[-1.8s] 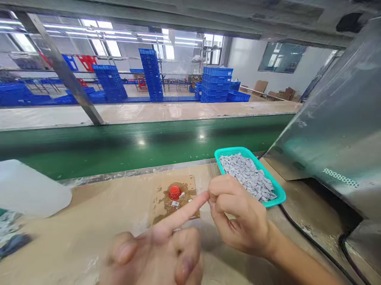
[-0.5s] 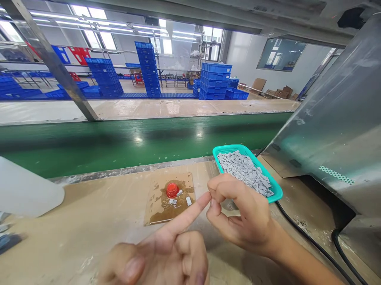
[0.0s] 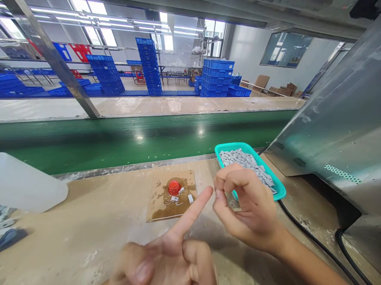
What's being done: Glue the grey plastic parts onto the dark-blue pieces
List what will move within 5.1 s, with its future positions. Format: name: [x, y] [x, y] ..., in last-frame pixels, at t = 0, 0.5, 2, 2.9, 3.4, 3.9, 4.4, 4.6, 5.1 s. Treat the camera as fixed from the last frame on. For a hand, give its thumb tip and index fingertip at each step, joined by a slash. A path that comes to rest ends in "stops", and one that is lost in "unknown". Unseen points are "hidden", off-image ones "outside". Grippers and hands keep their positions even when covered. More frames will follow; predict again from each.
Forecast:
left hand: [144, 273]/[206, 193] outside/[211, 200] outside/[208, 198] outside/[210, 199] outside/[211, 198] outside/[212, 203] outside/[208, 192] unknown
right hand: [222, 194]/[224, 202] [222, 199]/[224, 210] [215, 192]/[225, 211] [219, 200]/[222, 211] [221, 198]/[221, 209] [214, 196]/[222, 214] [217, 203]/[224, 223] [226, 197]/[231, 207] [219, 203]/[219, 209]

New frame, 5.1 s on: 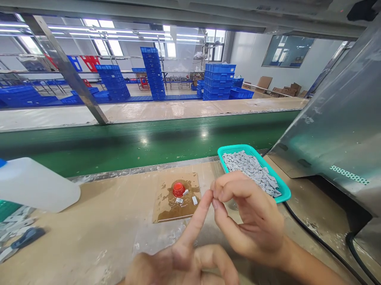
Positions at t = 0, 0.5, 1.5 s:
right hand: [221, 203]/[219, 207] [217, 205]/[214, 220] [222, 199]/[230, 213]

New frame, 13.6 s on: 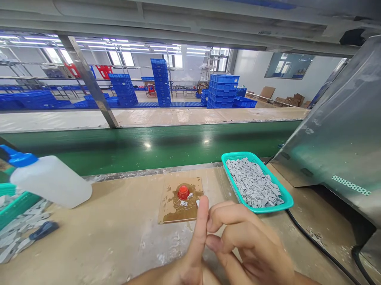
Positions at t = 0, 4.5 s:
left hand: outside/[218, 218] [132, 275]/[219, 220]
right hand: [218, 236]/[220, 264] [237, 220]/[245, 245]

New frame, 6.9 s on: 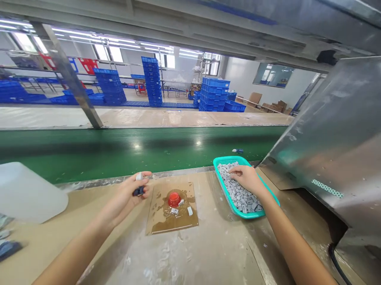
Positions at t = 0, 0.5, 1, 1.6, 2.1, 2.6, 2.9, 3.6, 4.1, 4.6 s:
dark-blue plastic piece with grey tip: [139, 188] [143, 204] [132, 202] [124, 191] [142, 188] [144, 182] [145, 188] [148, 197] [149, 193] [112, 156]
small grey plastic part: hidden [185, 206] [166, 199] [174, 198] [174, 196] [172, 197] [173, 199] [164, 193] hidden hidden
left hand: [152, 178]/[151, 173] [168, 198]/[175, 194] [163, 197]/[168, 194] [147, 179]/[152, 180] [151, 185]/[155, 177] [150, 182]/[154, 173] [154, 187]/[156, 180] [160, 197]/[162, 192] [162, 190]/[166, 180] [119, 159]/[119, 159]
right hand: [232, 175]/[228, 173] [186, 204]/[186, 211] [168, 201]/[167, 201] [180, 198]/[175, 201] [180, 197]/[174, 201] [177, 196]/[172, 201] [177, 197]/[172, 202] [172, 194]/[163, 196] [168, 203]/[156, 199] [229, 171]/[221, 170]

